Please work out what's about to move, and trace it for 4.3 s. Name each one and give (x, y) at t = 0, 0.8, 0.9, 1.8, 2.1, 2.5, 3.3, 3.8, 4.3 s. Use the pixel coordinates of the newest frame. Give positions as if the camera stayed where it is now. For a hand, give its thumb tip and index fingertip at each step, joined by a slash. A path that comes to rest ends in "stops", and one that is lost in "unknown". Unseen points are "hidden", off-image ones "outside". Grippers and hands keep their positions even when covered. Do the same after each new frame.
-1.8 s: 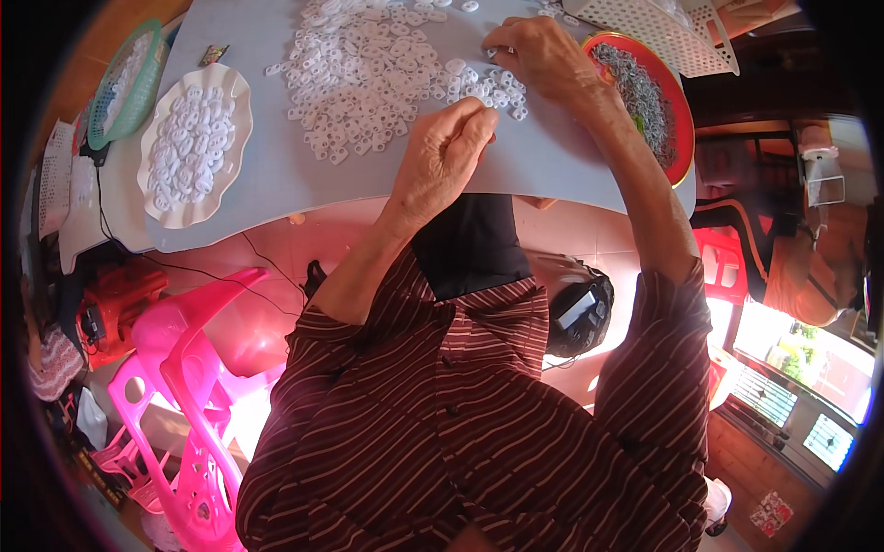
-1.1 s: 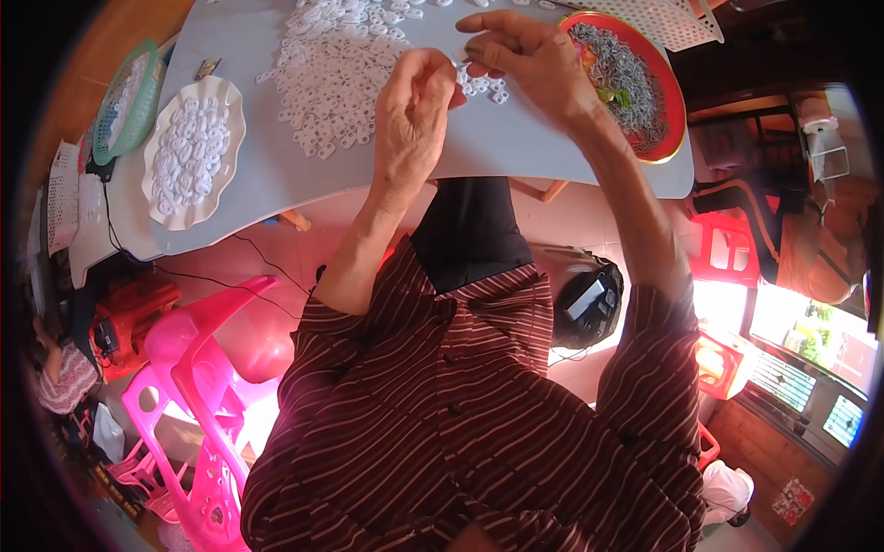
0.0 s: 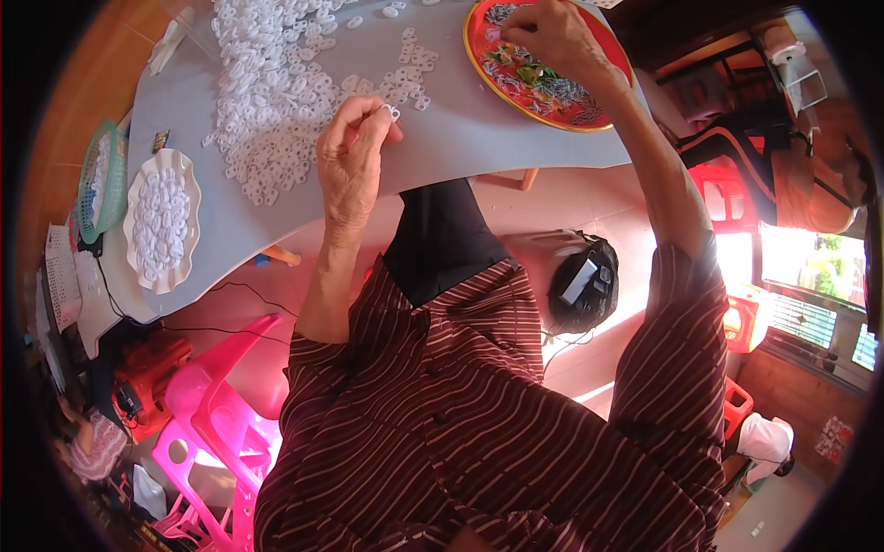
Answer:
left hand: (381, 114)/(385, 118) (388, 118)/(388, 119) (388, 118)/(388, 119) (391, 119)/(392, 125) (390, 120)/(390, 126) (395, 117)/(394, 125) (402, 118)/(401, 123) (397, 116)/(399, 117) (333, 79)/(337, 66)
right hand: (501, 28)/(501, 23) (497, 44)/(504, 40) (497, 42)/(504, 39) (413, 101)/(404, 93) (409, 111)/(404, 88) (412, 111)/(408, 90) (414, 94)/(412, 110) (406, 104)/(405, 109) (409, 96)/(409, 103)

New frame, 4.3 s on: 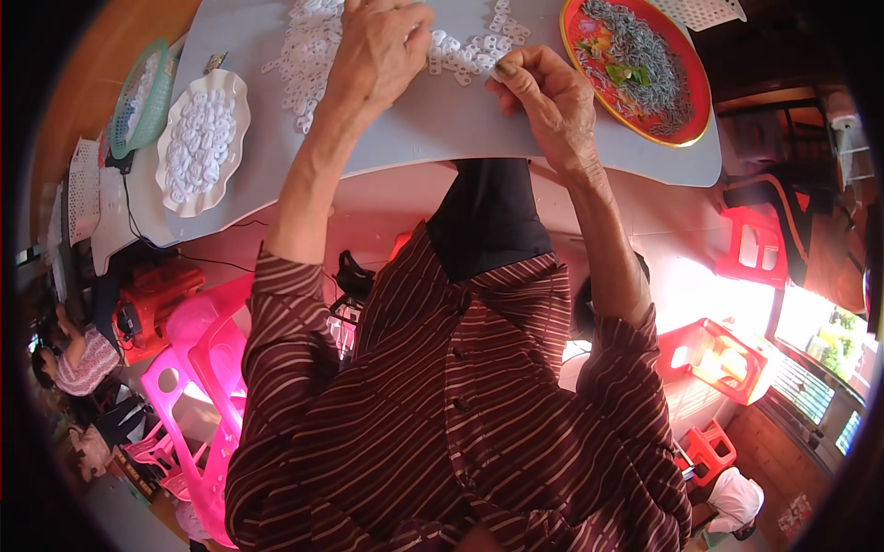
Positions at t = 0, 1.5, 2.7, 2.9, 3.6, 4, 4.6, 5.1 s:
white oval plastic cover: hidden (461, 34) (486, 34) (500, 45) (508, 46) (500, 44) (504, 48) (514, 57)
left hand: (425, 28)/(433, 17) (443, 41)/(447, 28) (472, 30)/(479, 24) (485, 39)/(488, 30) (494, 44)/(497, 32) (480, 32)/(490, 25) (483, 40)/(492, 31) (496, 51)/(503, 43)
right hand: (507, 64)/(503, 72) (500, 73)/(496, 74) (509, 71)/(512, 50) (510, 69)/(520, 43) stops

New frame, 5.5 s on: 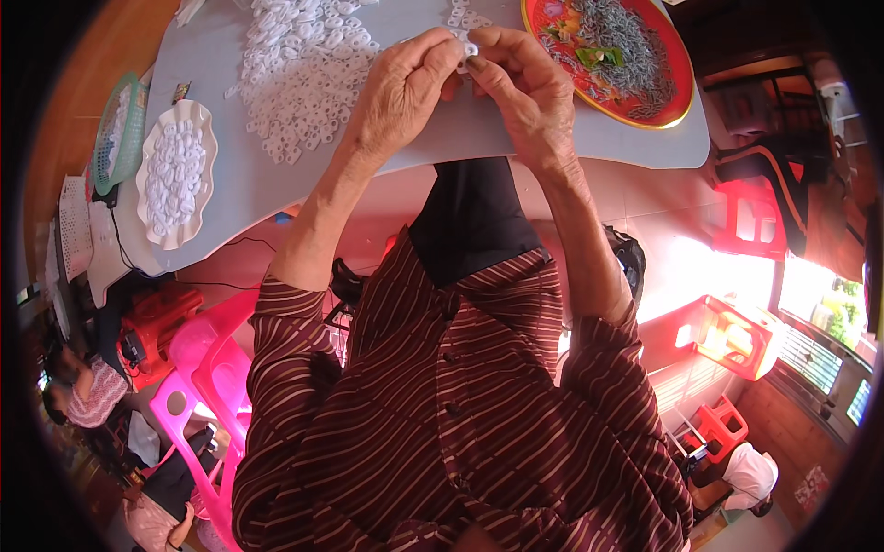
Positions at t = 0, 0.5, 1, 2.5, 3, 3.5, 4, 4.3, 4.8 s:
flat white plastic piece with holes: (464, 63) (458, 76) (450, 84) hidden hidden hidden hidden hidden hidden
white oval plastic cover: (470, 50) (462, 65) (451, 77) hidden hidden hidden hidden hidden hidden
flat white plastic piece with holes: hidden hidden hidden hidden hidden (415, 56) (423, 68) (427, 71) (434, 76)
left hand: (461, 44)/(460, 59) (449, 52)/(449, 65) (436, 68)/(442, 80) (409, 68)/(428, 86) (425, 71)/(436, 92) (405, 57)/(411, 53) (429, 69)/(436, 80) (422, 73)/(430, 84) (429, 77)/(433, 86)
right hand: (476, 64)/(477, 38) (453, 88)/(457, 53) (443, 98)/(453, 77) outside outside (435, 61)/(424, 60) (470, 30)/(469, 26) (590, 6)/outside (585, 1)/outside

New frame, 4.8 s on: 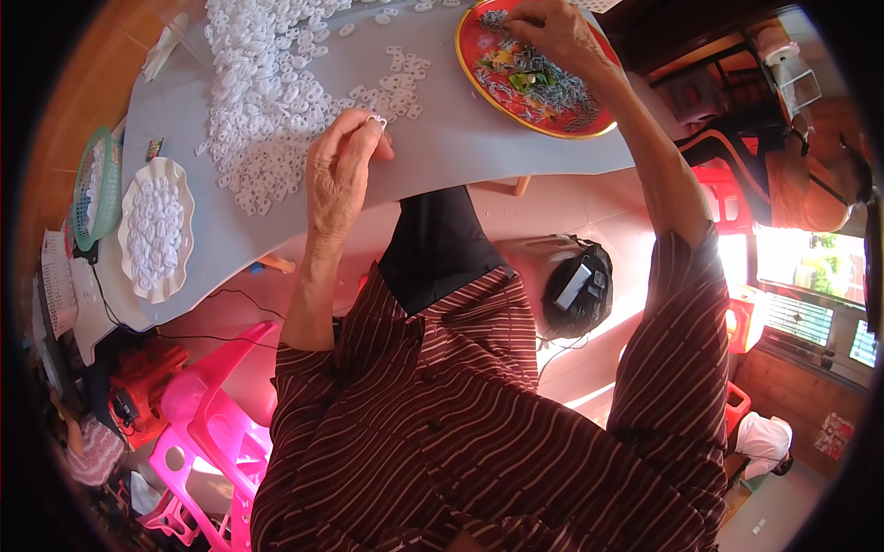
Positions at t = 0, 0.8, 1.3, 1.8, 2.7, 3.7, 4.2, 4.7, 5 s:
flat white plastic piece with holes: (378, 121) (381, 122) (382, 123) (383, 123) (388, 126) (396, 126) stops
right hand: (512, 25)/(507, 19) (526, 245)/(528, 231) (491, 32)/(495, 32) (493, 43)/(499, 42) (408, 110)/(405, 107) (411, 115)/(404, 109) (410, 121)/(404, 119) stops

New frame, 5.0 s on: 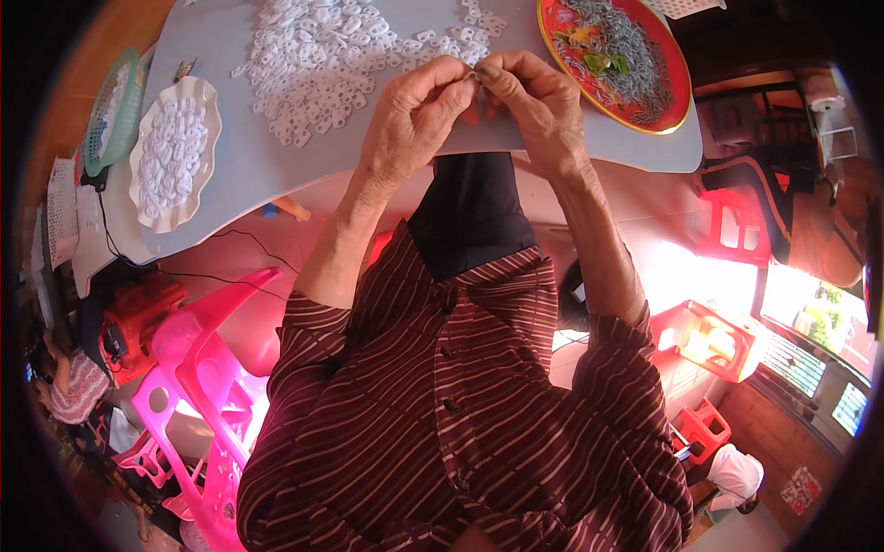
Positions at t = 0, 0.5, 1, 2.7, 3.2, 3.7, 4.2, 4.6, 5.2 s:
flat white plastic piece with holes: (471, 73) (479, 72) (474, 78) (483, 58) (487, 72) (472, 78) (483, 75) stops
white oval plastic cover: hidden hidden outside (465, 18) (466, 55) (472, 51) (479, 55) (473, 65) (478, 51)
left hand: (472, 83)/(467, 89) (454, 54)/(450, 55) outside (454, 14)/(456, 11) (457, 48)/(463, 68) (465, 47)/(460, 74) (468, 62)/(466, 71) (462, 60)/(477, 57) (465, 50)/(466, 42)
right hand: (487, 69)/(479, 74) (489, 68)/(484, 71) (489, 76)/(483, 77) (490, 69)/(482, 67) (499, 75)/(492, 60) (487, 75)/(491, 46) (496, 72)/(492, 48) (495, 75)/(483, 60) (499, 72)/(494, 51)

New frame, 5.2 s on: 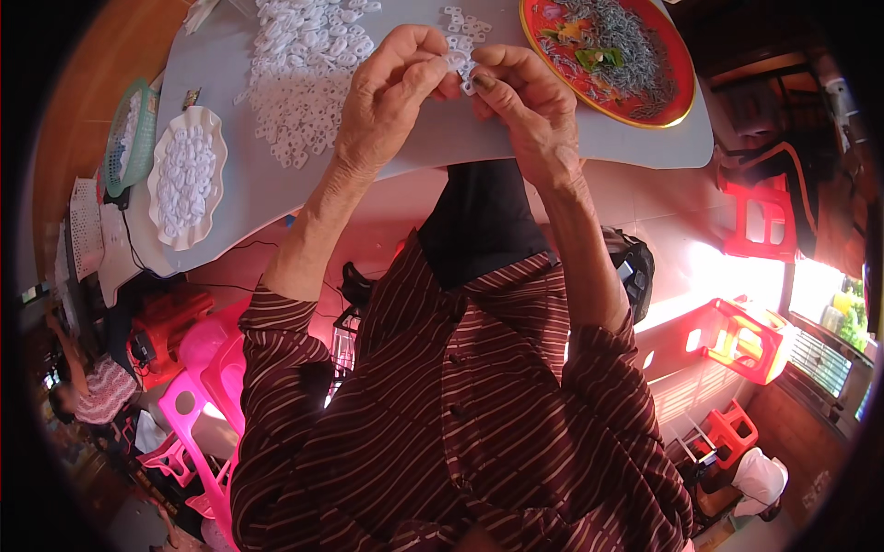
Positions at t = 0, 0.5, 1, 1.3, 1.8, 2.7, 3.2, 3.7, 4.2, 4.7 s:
white oval plastic cover: (457, 61) (461, 61) (468, 62) (471, 65) (467, 75) (467, 85) (468, 91) (469, 80) outside hidden
left hand: (442, 62)/(445, 54) (446, 62)/(447, 48) (454, 68)/(456, 46) (455, 65)/(459, 77) (448, 70)/(449, 80) (451, 81)/(452, 82) (449, 84)/(449, 92) (457, 82)/(454, 88) (418, 81)/(429, 89) (426, 83)/(438, 96)
right hand: (480, 80)/(475, 59) (479, 78)/(480, 57) (481, 81)/(484, 58) (484, 80)/(485, 56) (469, 93)/(470, 60) (455, 105)/(467, 80) (461, 108)/(469, 91) (470, 90)/(465, 79) outside outside

